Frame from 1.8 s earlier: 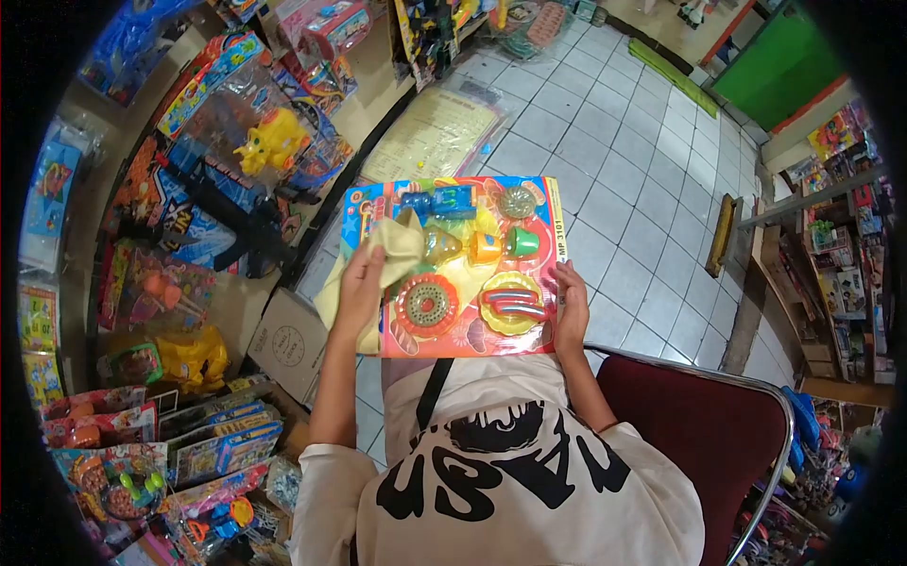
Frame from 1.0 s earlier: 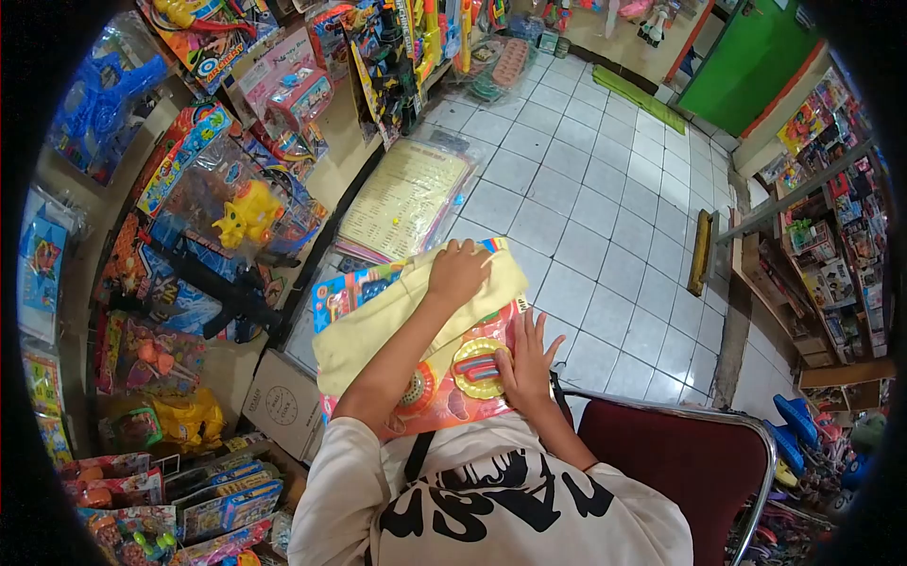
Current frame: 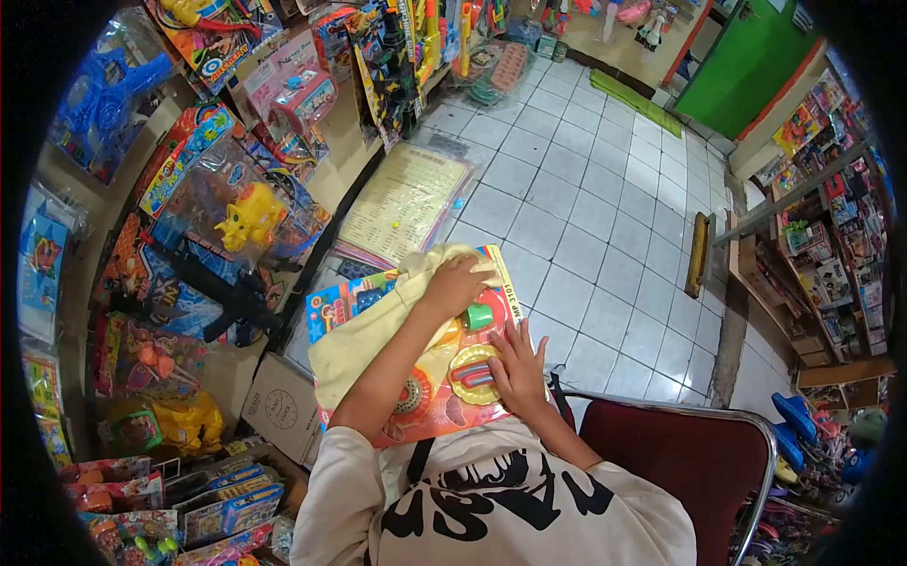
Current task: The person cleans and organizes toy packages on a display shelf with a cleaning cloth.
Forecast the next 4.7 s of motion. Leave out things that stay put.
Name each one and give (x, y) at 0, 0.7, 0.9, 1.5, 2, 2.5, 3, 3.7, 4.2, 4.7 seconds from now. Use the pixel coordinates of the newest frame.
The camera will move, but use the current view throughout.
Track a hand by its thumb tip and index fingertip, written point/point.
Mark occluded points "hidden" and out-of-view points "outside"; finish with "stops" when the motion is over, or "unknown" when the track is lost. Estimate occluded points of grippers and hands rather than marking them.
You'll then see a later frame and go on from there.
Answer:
pale yellow cleaning cloth: (385, 314) (398, 346) (391, 359) (394, 352) (389, 347) (401, 352) (397, 351) (375, 360) (389, 328) (356, 301)
pink and blue toy food set package: (427, 347) (418, 363) (415, 364) (416, 355) (416, 358) (416, 358) (414, 357) (410, 368) stops
left hand: (482, 283)/(487, 276) (436, 314)/(454, 303) (426, 324)/(435, 320) (427, 280)/(437, 267) (447, 302)/(441, 264) (443, 308)/(427, 276) (437, 302)/(430, 286) (448, 375)/(431, 315) (401, 373)/(376, 341) (331, 374)/(318, 347)
right hand: (490, 362)/(495, 336) (487, 365)/(490, 337) (486, 365)/(488, 339) (494, 362)/(496, 337) (494, 361)/(496, 336) (492, 360)/(496, 336) (493, 361)/(497, 337) (440, 376)/(431, 331) (395, 316)/(391, 292) (361, 294)/(353, 247)

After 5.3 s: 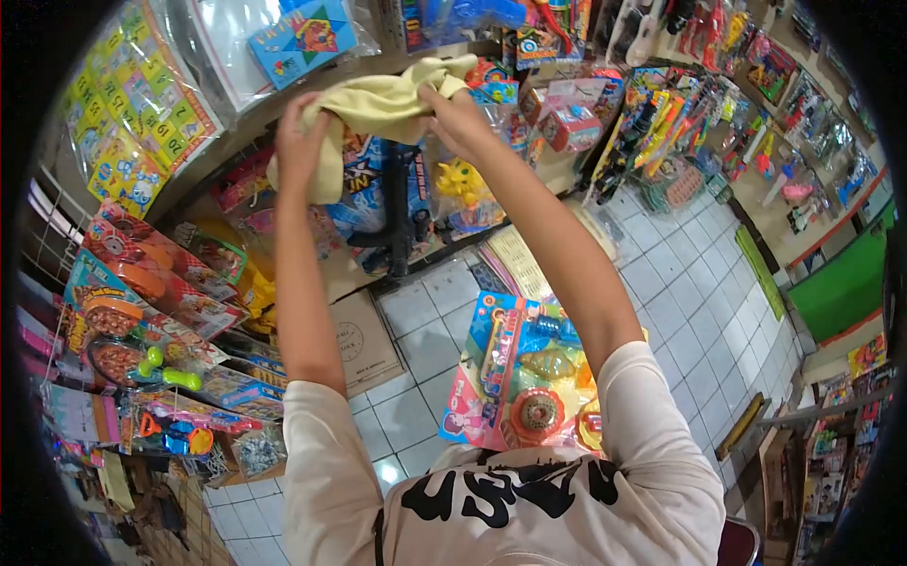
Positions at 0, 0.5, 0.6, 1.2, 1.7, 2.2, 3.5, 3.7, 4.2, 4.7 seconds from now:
pale yellow cleaning cloth: (371, 110) (378, 178) stops
pink and blue toy food set package: (536, 379) (536, 379) (545, 374) (664, 300) (691, 236) (764, 129) hidden (783, 26) (784, 30) (787, 21)
left hand: (326, 116)/(318, 98) (411, 301)/(407, 290) (449, 353)/(450, 355) (552, 271)/(612, 261) (619, 215)/(615, 215) (698, 86)/(693, 86) unknown
right hand: (419, 87)/(418, 84) (505, 281)/(509, 268) (523, 302)/(530, 292) (716, 237)/(711, 241) (748, 255)/(742, 259) (803, 176)/(799, 174) unknown

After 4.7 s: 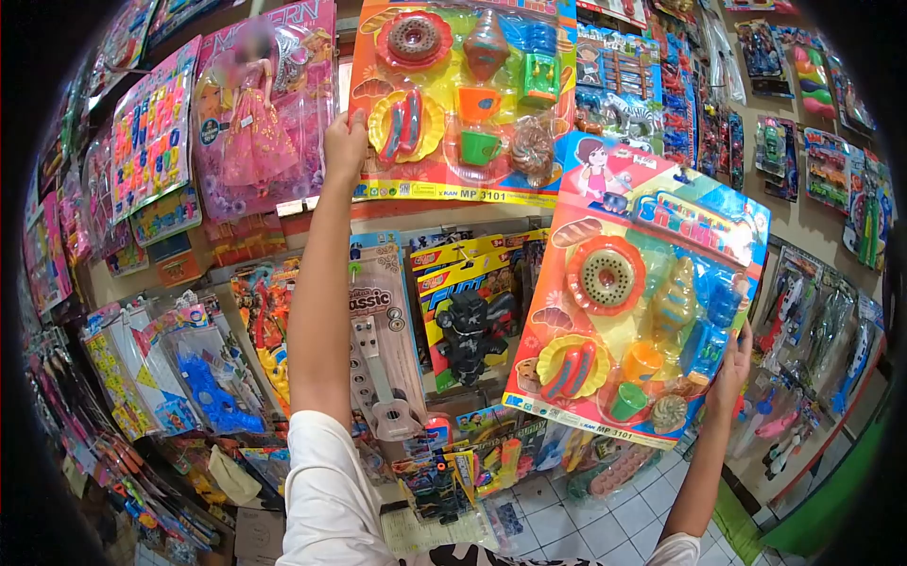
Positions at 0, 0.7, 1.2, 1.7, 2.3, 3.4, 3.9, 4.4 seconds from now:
pink and blue toy food set package: (638, 290) (466, 98) (452, 93) (446, 105) hidden hidden hidden hidden
orange and yellow toy food set package: (463, 82) (359, 344) (327, 382) (324, 348) (458, 93) (463, 100) (459, 100) (451, 102)
left hand: (359, 111)/(367, 115) (294, 432)/(296, 423) (275, 484)/(275, 472) (279, 468)/(276, 454) (354, 134)/(363, 138) (392, 141)/(362, 127) (399, 156)/(374, 140) (385, 187)/(377, 151)
right hand: (734, 335)/(738, 315) (568, 66)/(568, 59) (539, 63)/(545, 57) (518, 86)/(528, 75) (559, 201)/(579, 177) (532, 184)/(559, 161) (524, 193)/(541, 159) (495, 195)/(515, 168)

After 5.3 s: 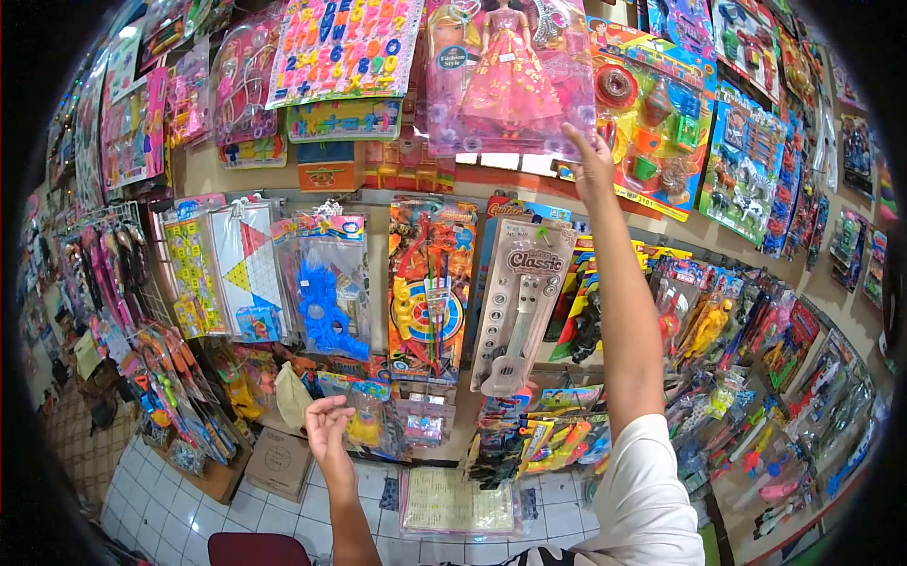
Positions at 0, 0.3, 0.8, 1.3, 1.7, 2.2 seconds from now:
pink fashion doll package: (507, 54) (520, 44) (551, 60) (385, 364) (337, 448) (357, 488)
left hand: (342, 416)/(331, 400) (353, 451)/(342, 435) (317, 457)/(310, 445) (248, 323)/(290, 331) (293, 435)/(302, 429) (315, 474)/(320, 468)
right hand: (568, 127)/(579, 125) (604, 108)/(604, 103) (640, 160)/(636, 148) (483, 477)/(494, 441) (463, 499)/(467, 472) (463, 522)/(466, 516)

